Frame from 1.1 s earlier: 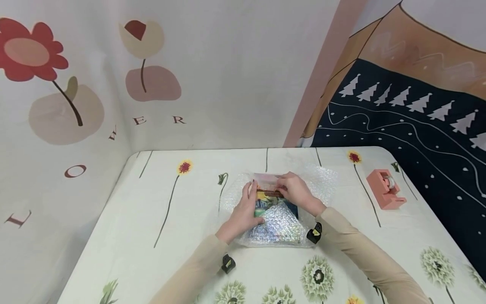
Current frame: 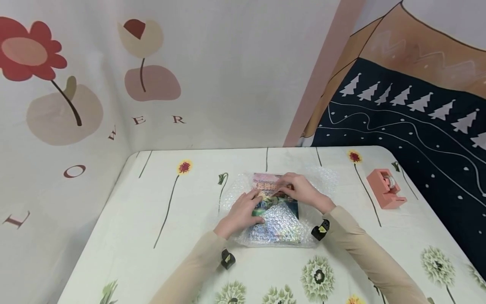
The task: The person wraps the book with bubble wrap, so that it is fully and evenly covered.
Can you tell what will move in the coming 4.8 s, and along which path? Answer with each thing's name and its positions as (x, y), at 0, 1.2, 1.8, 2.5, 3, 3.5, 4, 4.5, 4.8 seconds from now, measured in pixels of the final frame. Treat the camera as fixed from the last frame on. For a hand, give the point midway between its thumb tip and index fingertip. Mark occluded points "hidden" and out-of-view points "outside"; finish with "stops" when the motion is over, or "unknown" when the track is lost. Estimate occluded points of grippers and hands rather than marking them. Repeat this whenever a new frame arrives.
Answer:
right hand: (272, 187) (328, 174) (319, 174) (294, 173) (275, 177) (267, 180) (262, 182) stops

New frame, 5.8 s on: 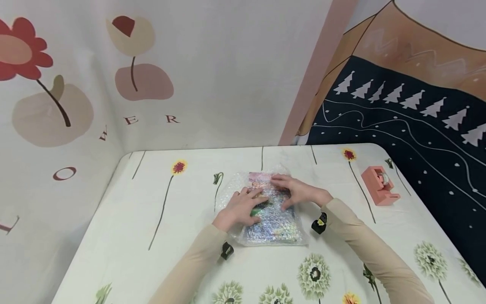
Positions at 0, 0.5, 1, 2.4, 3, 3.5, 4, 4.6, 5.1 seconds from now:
left hand: (259, 210) (251, 204) (197, 215) (222, 214) (264, 221) (286, 227) (292, 235) (291, 236) (295, 236)

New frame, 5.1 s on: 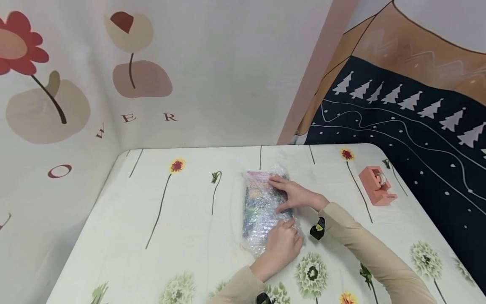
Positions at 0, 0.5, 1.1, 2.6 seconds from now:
left hand: (293, 235) (265, 205) (271, 206) (272, 208)
right hand: (265, 197) (266, 197) (266, 196) (332, 177)

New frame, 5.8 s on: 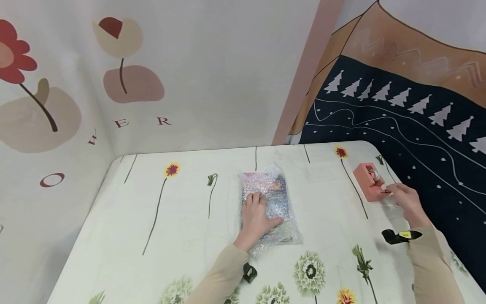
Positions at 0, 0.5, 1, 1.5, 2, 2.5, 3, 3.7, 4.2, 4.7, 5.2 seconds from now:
strip of clear tape: hidden hidden (382, 189) (385, 195) (386, 198) (382, 199) (383, 199) (381, 201) (375, 197) (361, 189) (345, 179)

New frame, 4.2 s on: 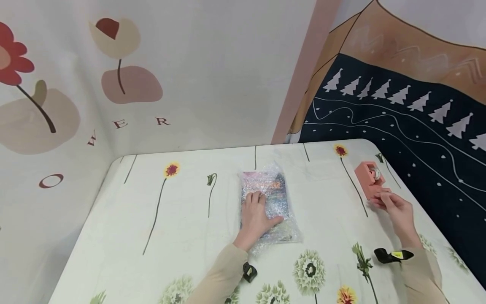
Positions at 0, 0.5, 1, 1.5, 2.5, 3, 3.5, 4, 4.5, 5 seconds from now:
strip of clear tape: (375, 195) (361, 187) (345, 178) (330, 174) (291, 177) (270, 190) (270, 194) (269, 198) stops
right hand: (372, 194) (358, 186) (341, 178) (326, 173) (286, 176) (269, 190) (265, 199) (265, 207) stops

